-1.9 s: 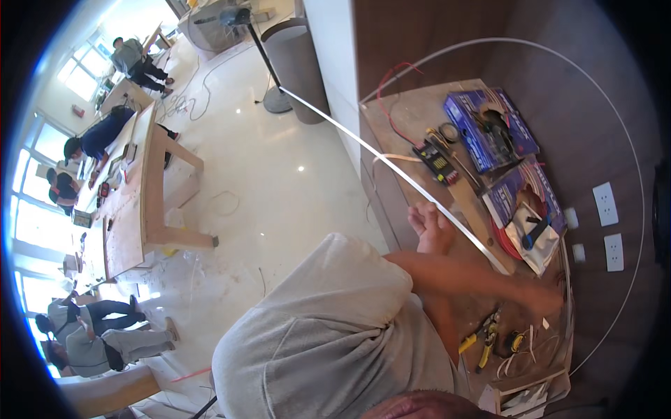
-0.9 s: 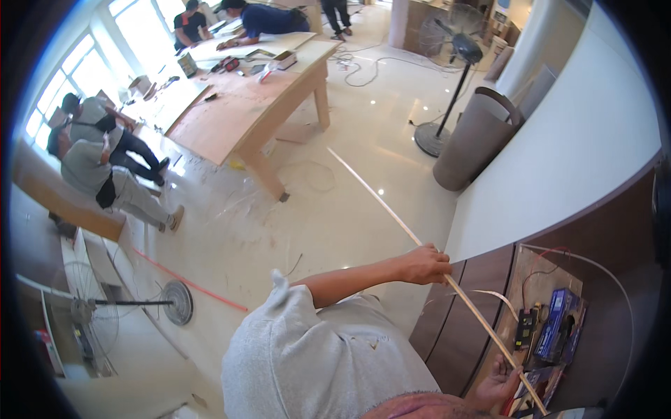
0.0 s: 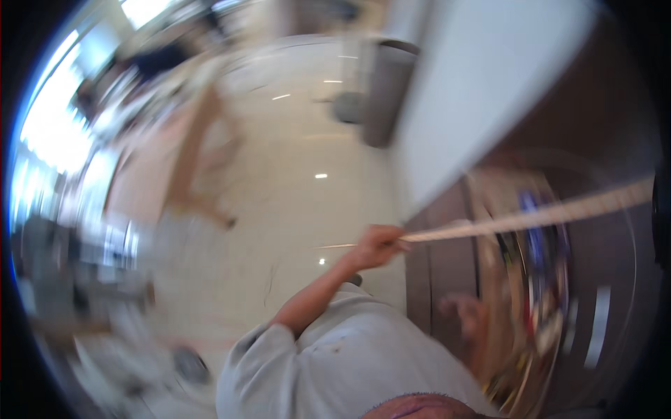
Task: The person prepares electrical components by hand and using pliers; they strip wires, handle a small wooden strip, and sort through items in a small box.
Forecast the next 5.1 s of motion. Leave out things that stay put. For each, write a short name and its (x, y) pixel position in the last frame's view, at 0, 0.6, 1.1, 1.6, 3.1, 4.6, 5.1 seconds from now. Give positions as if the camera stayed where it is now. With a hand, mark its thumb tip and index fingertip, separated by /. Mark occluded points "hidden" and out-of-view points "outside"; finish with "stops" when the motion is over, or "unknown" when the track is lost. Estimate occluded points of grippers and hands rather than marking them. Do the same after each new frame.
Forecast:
long thin LED strip rail: (451, 233) (475, 283) (492, 293) (498, 295) (481, 305) stops
left hand: (404, 244)/(406, 237) (450, 265)/(448, 261) (497, 279)/(497, 275) (505, 293)/(501, 287) (500, 288)/(504, 282) unknown
right hand: (459, 300)/(449, 298) (474, 380)/(488, 386) (466, 387)/(491, 392) outside outside (511, 404)/(519, 402) (514, 343)/(518, 339)

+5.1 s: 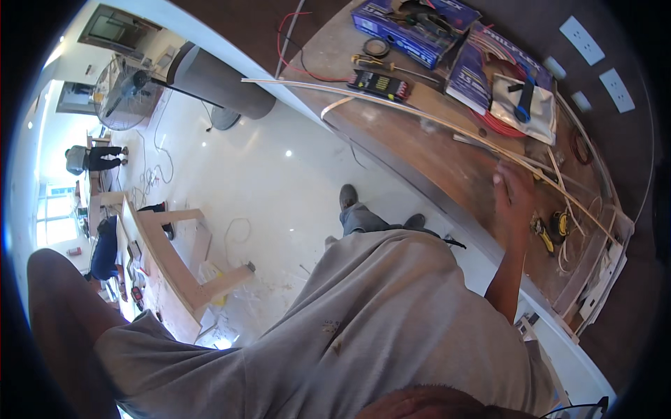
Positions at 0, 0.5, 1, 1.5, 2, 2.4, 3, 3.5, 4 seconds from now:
long thin LED strip rail: (477, 139) (477, 139) (477, 139) (424, 137) (439, 143) (463, 184) stops
black power supply with red and black leads: (380, 85) (380, 85) (380, 85) (380, 85) (380, 85) (380, 85) (384, 87) (382, 55) (381, 65)
right hand: (499, 174)/(501, 165) (422, 165)/(422, 158) (381, 157)/(382, 152) (383, 168)/(386, 164) (374, 162)/(375, 158) (374, 175)/(375, 170) (400, 176)/(402, 172) (410, 107)/(417, 95) (410, 85)/(413, 85)

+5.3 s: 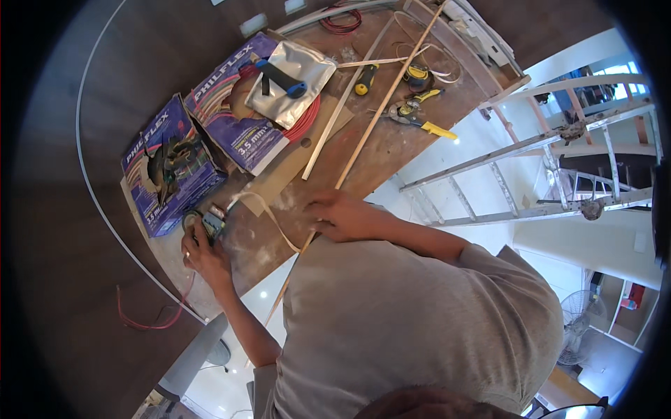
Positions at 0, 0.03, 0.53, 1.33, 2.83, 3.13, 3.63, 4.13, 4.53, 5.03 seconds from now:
long thin LED strip rail: (346, 173) (346, 173) (346, 173) (346, 173) (328, 127) (351, 107) stops
black power supply with red and black leads: (213, 221) (210, 221) (243, 243) (203, 220) stops
short red and black wire pieces: hidden hidden hidden hidden hidden hidden hidden hidden (370, 20) (386, 58)
left hand: (219, 244)/(202, 218) (217, 240)/(198, 214) (244, 266)/(225, 242) (188, 236)/(186, 218) (254, 251)/(242, 242) (322, 157)/(322, 151) (288, 135)/(296, 133) (299, 120)/(308, 118) (313, 110)/(323, 106) (378, 75)/(372, 73)
right hand: (316, 225)/(303, 208) (319, 223)/(308, 207) (352, 131)/(354, 129) (355, 137)/(354, 130) (375, 134)/(374, 132) (342, 160)/(341, 158) (343, 45)/(341, 41) (355, 60)/(357, 56) (372, 13)/(372, 15) (392, 49)/(391, 49)

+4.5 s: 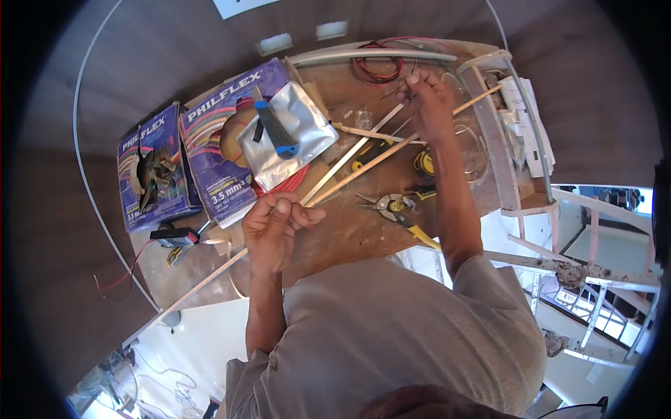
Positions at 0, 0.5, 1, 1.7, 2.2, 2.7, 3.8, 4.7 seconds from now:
short red and black wire pieces: (404, 84) (387, 163) (312, 224) (261, 214) (203, 202) (195, 213) hidden hidden
left hand: (283, 198)/(296, 193) (368, 182)/(364, 173) (322, 224)/(322, 217) (266, 201)/(265, 208) (201, 196)/(207, 207) (196, 211)/(196, 207) (204, 207)/(192, 196) (235, 247)/(230, 248)
right hand: (410, 75)/(409, 78) (398, 156)/(397, 153) (340, 223)/(344, 219) (323, 245)/(324, 237) (437, 102)/(439, 94) (428, 88)/(425, 80) (331, 137)/(321, 105) (404, 195)/(406, 186)

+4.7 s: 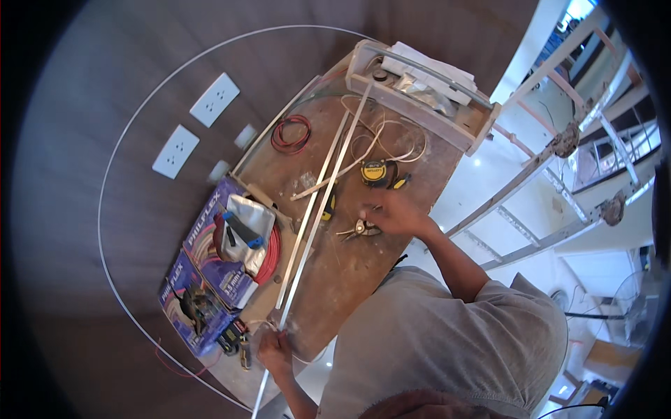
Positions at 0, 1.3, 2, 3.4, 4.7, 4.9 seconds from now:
long thin LED strip rail: (309, 241) (354, 290) (371, 383) outside (309, 266) (303, 234)
left hand: (282, 330)/(279, 333) (298, 397)/(294, 403) (326, 413)/(322, 418) outside (272, 378)/(285, 371) (263, 353)/(278, 349)
right hand: (364, 211)/(364, 204) (379, 346)/(368, 341) outside (378, 413)/(357, 406) (343, 159)/(336, 159) (340, 138)/(332, 139)

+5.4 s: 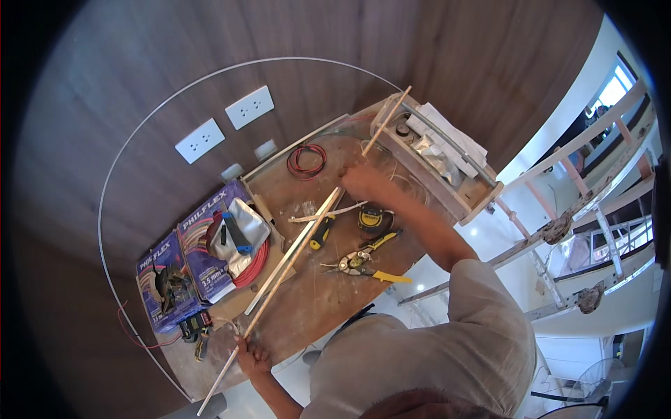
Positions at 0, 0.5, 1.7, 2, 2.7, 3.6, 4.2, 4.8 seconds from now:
long thin LED strip rail: (304, 241) (266, 292) (251, 328) (246, 326) (233, 339) (227, 372) (292, 281) (290, 273)
short red and black wire pieces: hidden hidden (251, 396) (231, 395) (235, 397) (222, 413) hidden hidden
left hand: (233, 333)/(248, 336) (274, 307)/(270, 293) (249, 392)/(258, 396) (226, 388)/(235, 390) (227, 395)/(226, 390) (212, 406)/(210, 402) (221, 404)/(220, 395) (222, 398)/(228, 397)
right hand: (351, 184)/(346, 182) (289, 274)/(261, 267) (256, 332)/(247, 331) (246, 330)/(235, 329) (235, 354)/(217, 352) (236, 368)/(224, 371) (251, 325)/(242, 313) (311, 216)/(312, 218)

